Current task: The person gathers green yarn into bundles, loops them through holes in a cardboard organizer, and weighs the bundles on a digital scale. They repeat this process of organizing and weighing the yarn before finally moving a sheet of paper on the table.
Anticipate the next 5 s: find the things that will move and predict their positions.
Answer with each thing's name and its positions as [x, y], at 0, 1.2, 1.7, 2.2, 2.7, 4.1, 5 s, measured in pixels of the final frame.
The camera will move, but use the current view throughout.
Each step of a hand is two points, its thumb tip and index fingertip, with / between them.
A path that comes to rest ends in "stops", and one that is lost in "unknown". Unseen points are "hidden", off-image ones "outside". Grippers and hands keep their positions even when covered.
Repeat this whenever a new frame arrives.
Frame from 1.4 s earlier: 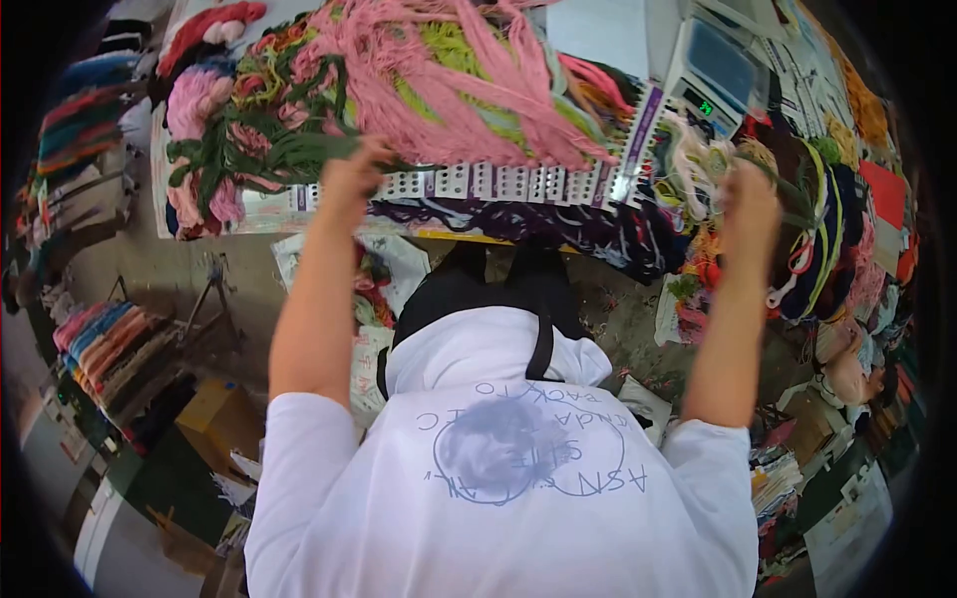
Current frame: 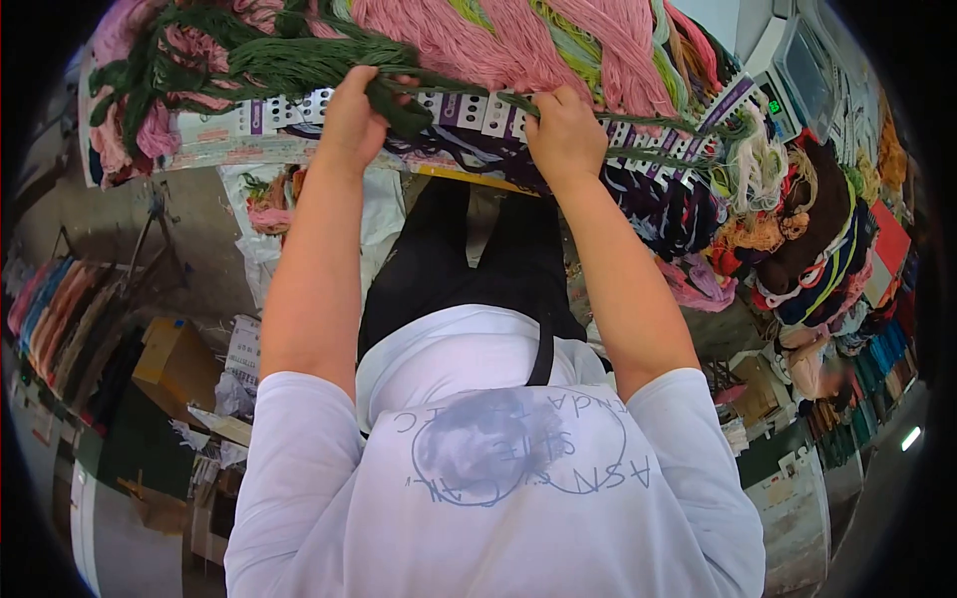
large green yarn hank: [307, 67] [308, 68] [304, 69] [225, 37] hidden hidden [741, 31]
small green yarn bundle: [636, 127] [446, 94] [440, 96] [382, 46] hidden hidden hidden
left hand: [371, 68]/[391, 66] [337, 100]/[331, 105] [329, 98]/[325, 105] outside/[164, 9] unknown
right hand: [532, 118]/[541, 105] [533, 94]/[535, 92] [536, 88]/[540, 84] [511, 107]/[514, 90] unknown

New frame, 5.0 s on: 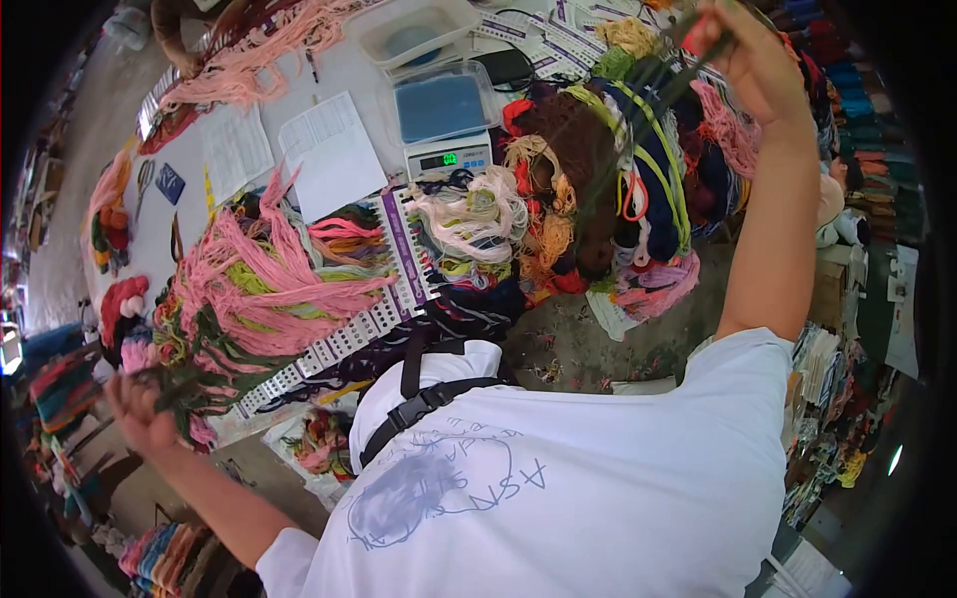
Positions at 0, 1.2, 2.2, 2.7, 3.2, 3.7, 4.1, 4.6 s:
large green yarn hank: [209, 374] [252, 314] [245, 317] [219, 369] [195, 428] [203, 427] [198, 443] [201, 402]
small green yarn bundle: [643, 105] [439, 105] [432, 105] [273, 337] [237, 410] [245, 412] [255, 409] [559, 256]
left hand: [111, 387]/[116, 391] [211, 345]/[219, 344] [221, 345]/[230, 343] [257, 345]/[273, 322] [236, 432]/[232, 393] [249, 435]/[241, 402] [229, 462]/[253, 446] [138, 460]/[135, 454]
right hand: [726, 10]/[704, 11] [497, 137]/[496, 141] [492, 122]/[494, 124] [285, 350]/[287, 354] [258, 424]/[256, 422] [263, 433]/[262, 424] [279, 421]/[266, 413] [678, 211]/[660, 203]

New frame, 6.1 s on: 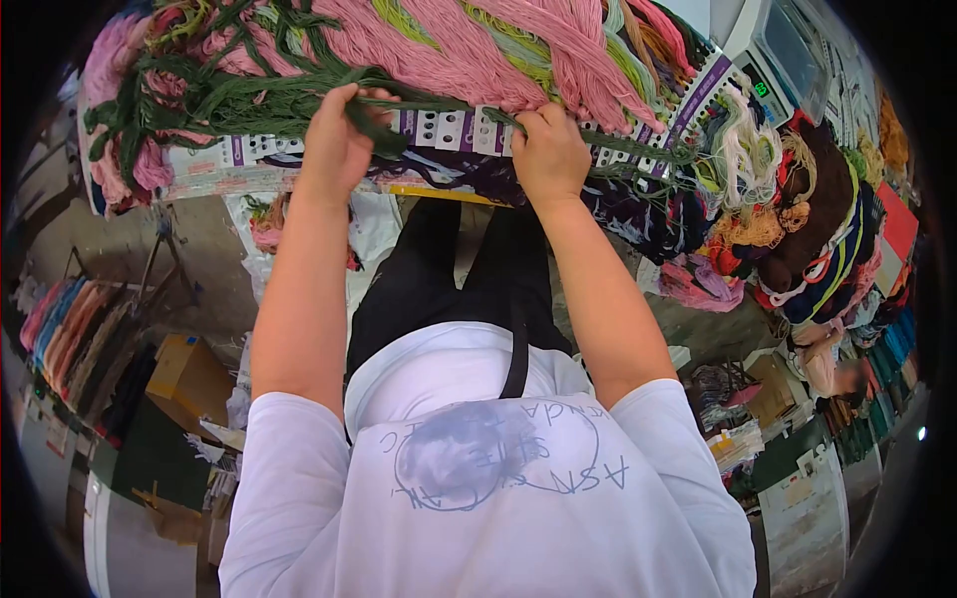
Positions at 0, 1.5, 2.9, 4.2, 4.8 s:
large green yarn hank: [292, 105] [288, 103] hidden hidden [205, 74]
small green yarn bundle: [613, 145] [441, 109] hidden hidden hidden
left hand: [351, 86]/[362, 93] [329, 123]/[323, 129] unknown
right hand: [521, 131]/[528, 119] [521, 101]/[524, 93] unknown

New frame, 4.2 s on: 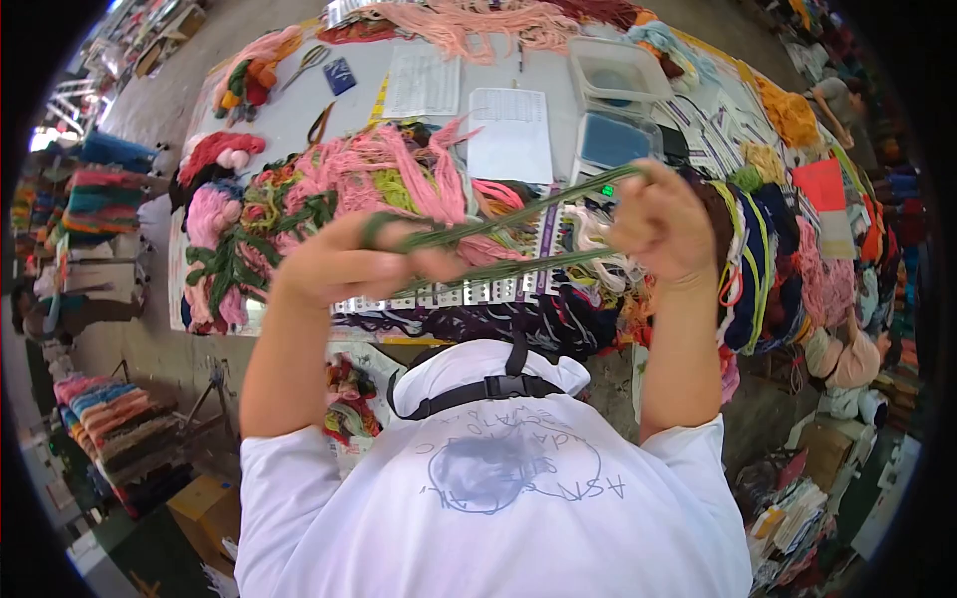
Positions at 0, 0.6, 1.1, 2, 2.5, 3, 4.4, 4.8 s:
large green yarn hank: [366, 236] [287, 254] [373, 228] [474, 197] [492, 197] [490, 204] [324, 282] [275, 282]
small green yarn bundle: [523, 224] [684, 265] [781, 191] [618, 145] [617, 146] [616, 140] [455, 300] [681, 305]
left hand: [387, 281]/[443, 246] [174, 247]/[176, 252] [275, 164]/[293, 155] [430, 192]/[441, 205] [463, 191]/[479, 194] [465, 192]/[483, 192] [262, 267]/[256, 284] [196, 270]/[200, 265]
right hand: [658, 188]/[634, 187] [796, 269]/[789, 272] [858, 144]/[844, 137] [652, 198]/[643, 202] [651, 192]/[649, 196] [664, 182]/[658, 186] [508, 336]/[511, 329] [756, 284]/[746, 276]

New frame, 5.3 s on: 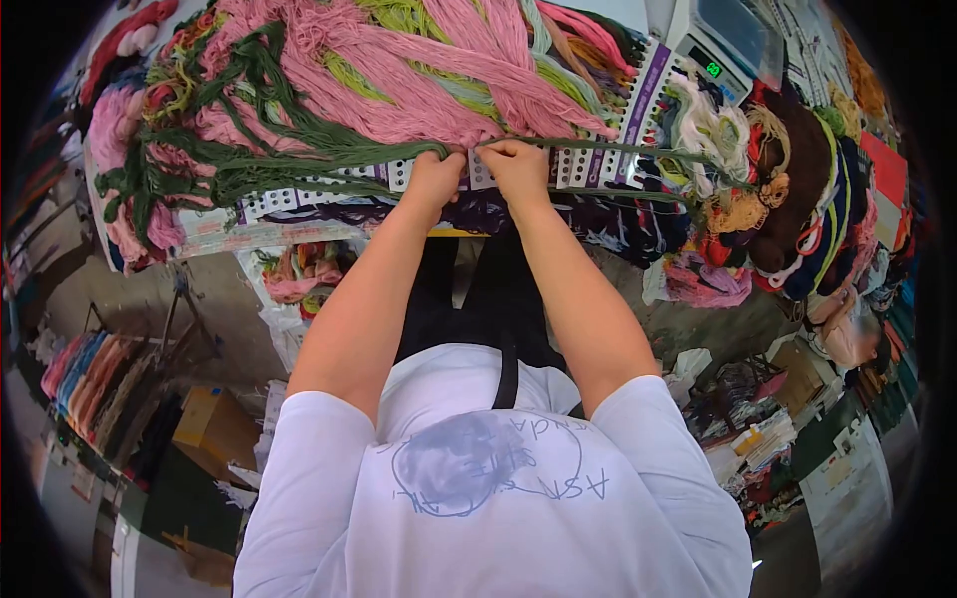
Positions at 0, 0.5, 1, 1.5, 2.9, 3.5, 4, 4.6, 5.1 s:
large green yarn hank: [336, 155] [335, 160] [299, 166] [355, 156] [233, 166] [111, 291] hidden hidden hidden
small green yarn bundle: [628, 157] [599, 151] [599, 158] [583, 166] [340, 151] hidden hidden hidden hidden
left hand: [463, 157]/[468, 161] [471, 152]/[472, 159] [346, 144]/[354, 145] [480, 165]/[470, 156] [157, 171]/[161, 168] [87, 232]/[181, 124] unknown
right hand: [479, 152]/[482, 153] [482, 168]/[481, 157] [508, 166]/[509, 155] [504, 160]/[503, 140] [479, 154]/[491, 136] [545, 155]/[541, 158] unknown

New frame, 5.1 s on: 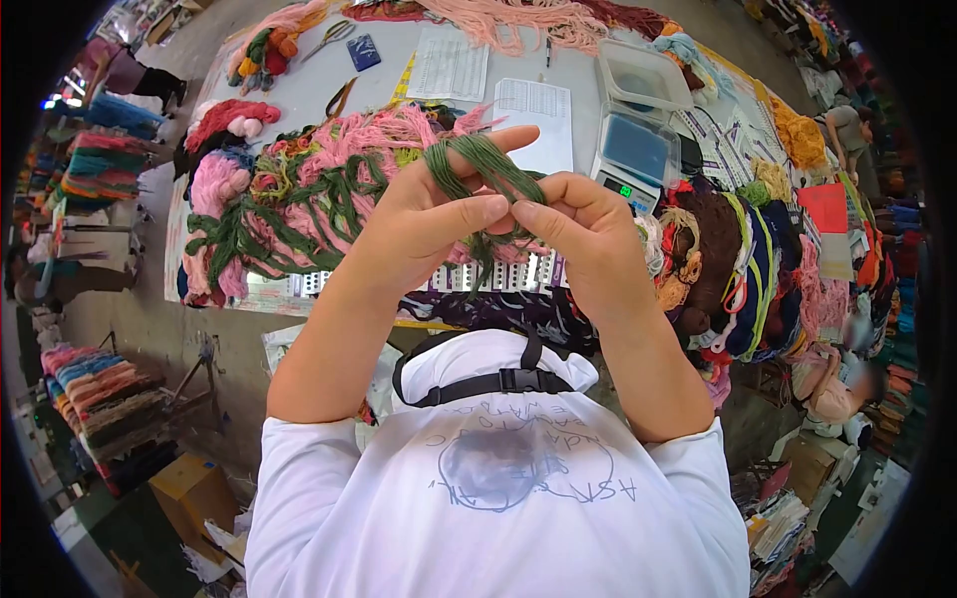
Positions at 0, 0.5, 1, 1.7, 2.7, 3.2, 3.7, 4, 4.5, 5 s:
large green yarn hank: [446, 172] [346, 210] [271, 253] [450, 162] [440, 222] [453, 226] [347, 234] [386, 238] [401, 254] [391, 253]
small green yarn bundle: [501, 167] [643, 229] [741, 263] [761, 104] [634, 142] [635, 139] [750, 219] [660, 235] [564, 260] [547, 259]
left hand: [499, 192]/[526, 144] [238, 190]/[248, 198] [115, 241]/[118, 234] [451, 151]/[475, 163] [402, 222]/[418, 222] [411, 222]/[427, 224] [255, 228]/[263, 228] [445, 258]/[450, 261] [467, 266]/[460, 267] [467, 268]/[467, 269]
right hand: [525, 208]/[519, 208] [767, 215]/[758, 212] [833, 260]/[827, 257] [838, 71]/[829, 70] [664, 199]/[665, 200] [663, 187]/[664, 190] [852, 248]/[847, 241] [628, 236]/[620, 235] [475, 264]/[478, 267] [476, 273]/[477, 266]

